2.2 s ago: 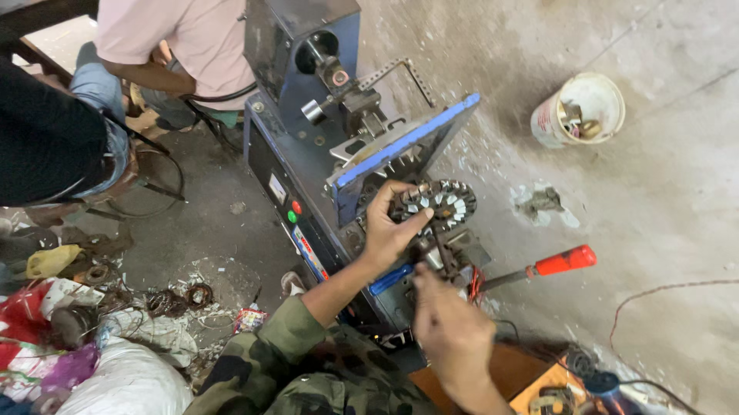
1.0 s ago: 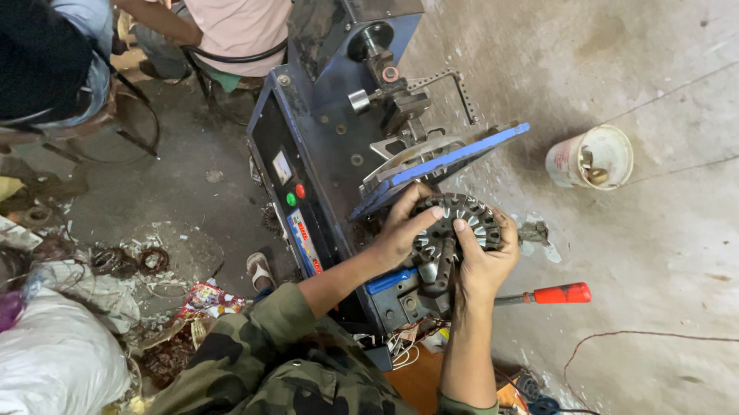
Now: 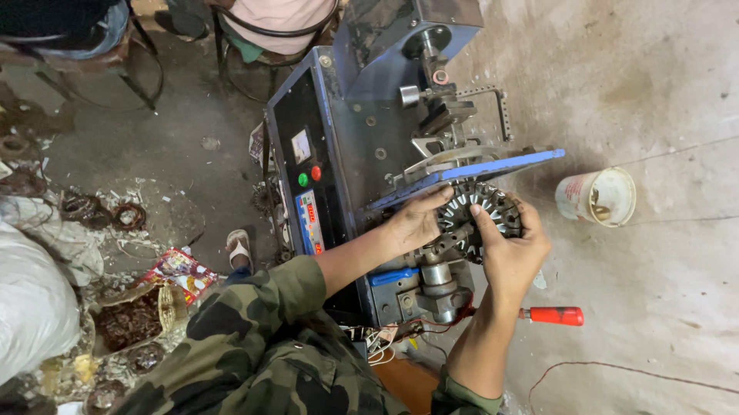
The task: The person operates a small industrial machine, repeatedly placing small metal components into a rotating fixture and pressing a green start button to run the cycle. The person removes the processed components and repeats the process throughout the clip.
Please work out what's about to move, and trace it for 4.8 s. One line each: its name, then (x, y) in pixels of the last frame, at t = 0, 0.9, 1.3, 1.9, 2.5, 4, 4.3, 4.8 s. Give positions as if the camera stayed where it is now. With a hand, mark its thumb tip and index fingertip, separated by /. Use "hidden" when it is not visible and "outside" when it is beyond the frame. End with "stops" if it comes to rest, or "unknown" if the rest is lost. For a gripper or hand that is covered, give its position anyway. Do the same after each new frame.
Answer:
round slotted stator core with shaft: (477, 220) (472, 207) (475, 205) (472, 202) (472, 201) (483, 204) (488, 207) (498, 212)
left hand: (449, 190)/(460, 186) (435, 191)/(452, 179) (446, 183)/(460, 180) (303, 228)/(298, 196) (332, 219)/(337, 204) (460, 200)/(470, 190) (462, 211)/(472, 203) (460, 214)/(467, 209)
right hand: (477, 207)/(499, 195) (465, 187)/(495, 173) (468, 189)/(496, 174) (465, 192)/(492, 174) (466, 186)/(493, 172) (465, 186)/(497, 174) (466, 189)/(493, 170) (469, 200)/(491, 171)

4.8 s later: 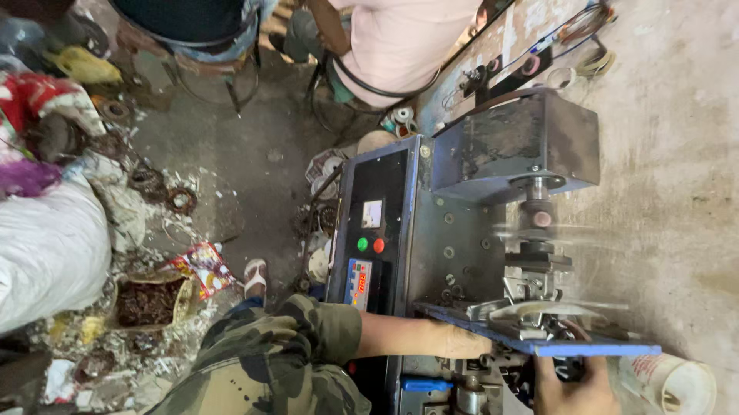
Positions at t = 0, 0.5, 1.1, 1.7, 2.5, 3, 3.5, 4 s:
round slotted stator core with shaft: (557, 369) (536, 347) (541, 340) (537, 348) (535, 355) stops
left hand: (510, 345)/(517, 340) (502, 313)/(508, 310) (514, 313)/(522, 309) (512, 323)/(523, 315) (476, 344)/(503, 329) (496, 325)/(502, 317) (506, 332)/(513, 324) (489, 316)/(506, 322)
right hand: (534, 350)/(566, 329) (546, 345)/(578, 332) (550, 346)/(584, 339) (542, 346)/(575, 341) (546, 349)/(574, 333) (538, 349)/(569, 332) (535, 347)/(565, 329) (534, 341)/(562, 328)

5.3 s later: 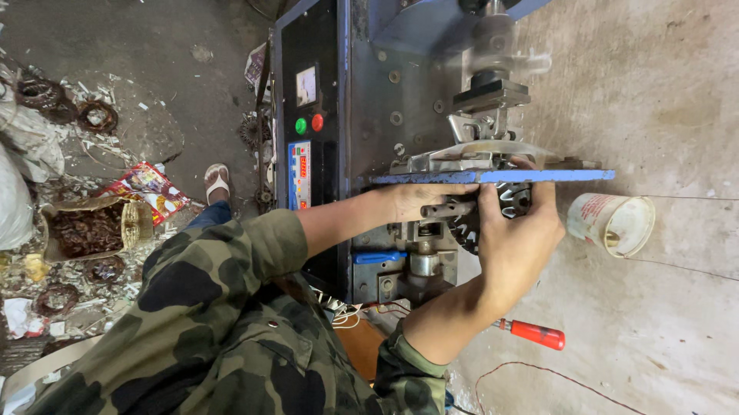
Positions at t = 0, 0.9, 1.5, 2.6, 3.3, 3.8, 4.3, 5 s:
left hand: (467, 189)/(475, 182) (466, 191)/(472, 181) (462, 195)/(469, 190) (451, 182)/(472, 181) (456, 184)/(473, 183) (456, 182)/(474, 178) (452, 181)/(474, 174) (386, 231)/(401, 238)

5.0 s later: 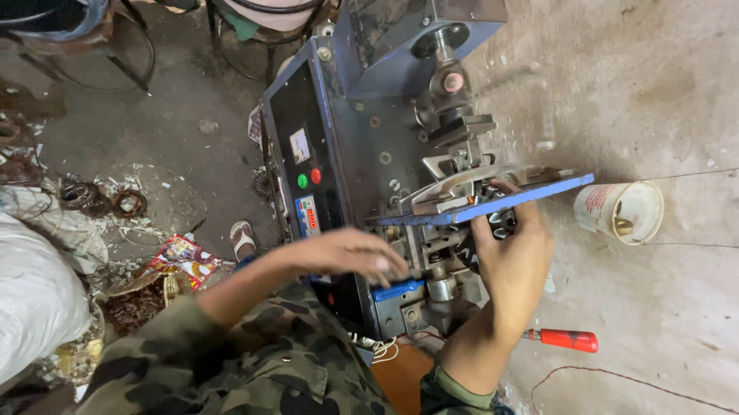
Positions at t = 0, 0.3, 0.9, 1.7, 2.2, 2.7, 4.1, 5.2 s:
round slotted stator core with shaft: (492, 226) (493, 222) (498, 221) (481, 210) (484, 210) (491, 216) (485, 220) (489, 240)
perforated L-shaped winding arm with counterweight: (508, 81) (508, 81) (438, 99) (425, 95) (425, 95) (429, 95) (421, 95) (421, 95)
left hand: (384, 266)/(402, 267) (349, 116)/(357, 107) (438, 116)/(448, 109) (430, 258)/(427, 220) (460, 233)/(456, 185) (422, 119)/(420, 58) (467, 251)/(453, 201) (459, 251)/(466, 210)
right hand: (478, 209)/(500, 182) (481, 204)/(501, 175) (480, 201)/(501, 178) (480, 199)/(503, 179) (483, 200)/(506, 181) (483, 199)/(510, 178) (487, 200)/(511, 174) (477, 233)/(511, 225)

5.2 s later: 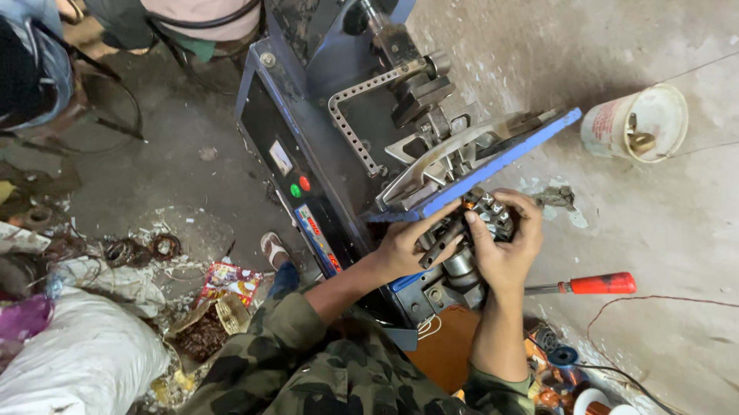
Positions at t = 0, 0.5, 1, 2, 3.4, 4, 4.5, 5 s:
round slotted stator core with shaft: (483, 219) (480, 226) (473, 224) (482, 223) (469, 220) (471, 217) (468, 229) (474, 213)
left hand: (455, 238)/(447, 197) (451, 237)/(449, 198) (437, 247)/(436, 206) (454, 195)/(468, 184) (301, 216)/(278, 203) (299, 208)/(294, 193) (287, 218)/(285, 206) (423, 217)/(435, 180)
right hand: (470, 213)/(503, 196) (466, 218)/(514, 195) (464, 215)/(471, 206) (466, 217)/(471, 205) (463, 200)/(472, 184) (466, 197)/(477, 179) (455, 202)/(470, 180) (454, 204)/(469, 181)

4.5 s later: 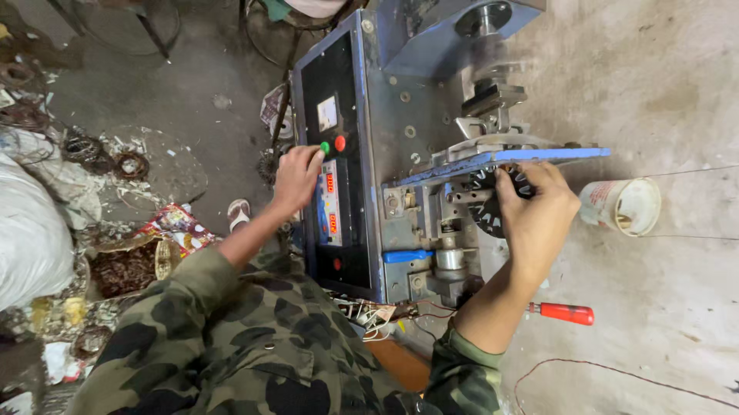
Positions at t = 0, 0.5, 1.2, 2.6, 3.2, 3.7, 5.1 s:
left hand: (321, 153)/(319, 146) (450, 194)/(468, 171) (483, 177)/(492, 169) (472, 179)/(480, 168) stops

